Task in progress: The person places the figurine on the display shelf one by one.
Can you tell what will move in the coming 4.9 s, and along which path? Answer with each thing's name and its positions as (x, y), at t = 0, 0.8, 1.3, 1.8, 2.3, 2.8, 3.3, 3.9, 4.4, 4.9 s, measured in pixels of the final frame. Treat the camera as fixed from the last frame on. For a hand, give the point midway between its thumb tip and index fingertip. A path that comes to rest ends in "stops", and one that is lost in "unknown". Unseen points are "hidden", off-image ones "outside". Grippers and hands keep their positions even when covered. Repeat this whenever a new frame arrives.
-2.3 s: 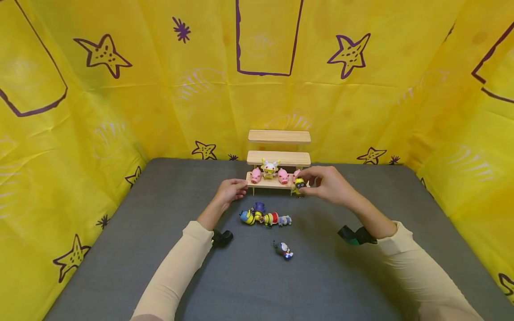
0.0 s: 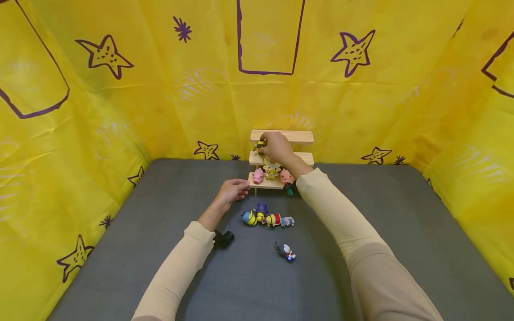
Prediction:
small blue and gray figurine: (288, 221) (288, 221) (288, 221) (288, 221) (288, 221) (285, 223) (285, 224) (283, 202) (280, 181) (283, 156)
right hand: (257, 145) (260, 147) (270, 147) (279, 184) (281, 216) (283, 226) (284, 228) (281, 207) (277, 184) (280, 160)

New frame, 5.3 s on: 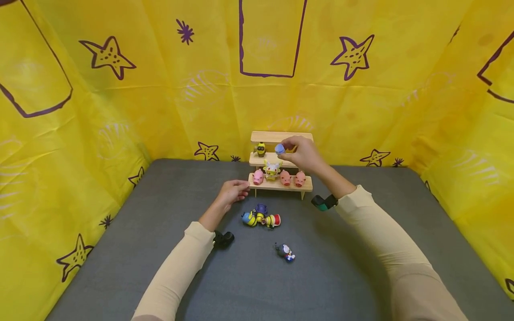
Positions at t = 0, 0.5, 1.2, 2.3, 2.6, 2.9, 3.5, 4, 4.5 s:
right hand: (277, 152) (273, 148) (270, 153) (282, 192) (281, 220) (283, 240) (283, 257) (280, 256) (281, 262)

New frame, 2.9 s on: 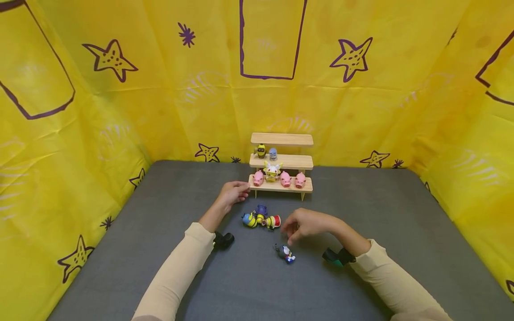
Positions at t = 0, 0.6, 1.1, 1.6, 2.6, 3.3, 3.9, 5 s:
black and white pointy-eared figurine: (285, 253) (284, 254) (282, 253) (283, 259) (283, 209) (306, 233) hidden (300, 202)
right hand: (283, 241) (283, 258) (280, 256) (281, 263) (280, 211) (292, 222) (304, 227) (299, 203)

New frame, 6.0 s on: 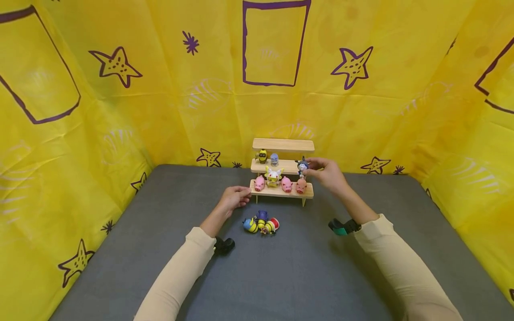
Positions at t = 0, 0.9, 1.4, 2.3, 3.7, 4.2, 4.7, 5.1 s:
black and white pointy-eared figurine: (303, 167) (291, 157) (287, 159) stops
right hand: (302, 166) (290, 156) (287, 160) (296, 158) (262, 232) (263, 235) (264, 228) (268, 223)

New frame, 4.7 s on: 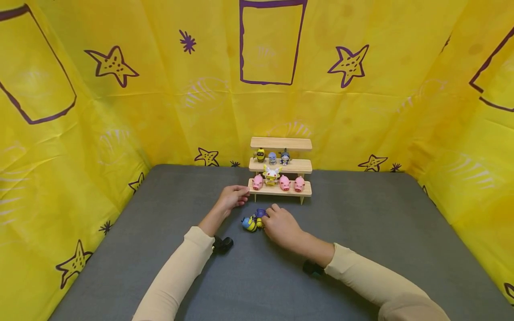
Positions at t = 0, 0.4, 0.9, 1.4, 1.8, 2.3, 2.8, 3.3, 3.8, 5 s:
minion figurine with red and beige outfit: (271, 221) (271, 219) (272, 219) (276, 210) (279, 193) (282, 167) (285, 145) (276, 137) (268, 138) (264, 138)
right hand: (262, 226) (266, 221) (268, 219) (272, 211) (276, 192) (280, 165) (283, 140) (272, 132) (264, 132) (264, 128)

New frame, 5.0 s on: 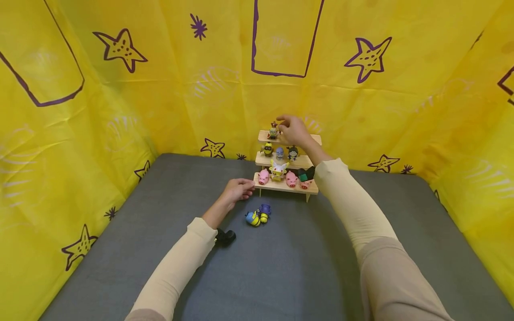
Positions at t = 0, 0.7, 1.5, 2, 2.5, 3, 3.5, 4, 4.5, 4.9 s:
minion figurine in dark blue outfit: (265, 213) (265, 213) (265, 213) (264, 216) (264, 217) (263, 217) (267, 215) (271, 209) (274, 203) (277, 194)
right hand: (274, 121) (280, 141) (264, 205) (260, 221) (259, 226) (259, 224) (261, 221) (265, 212) (267, 207) (272, 197)

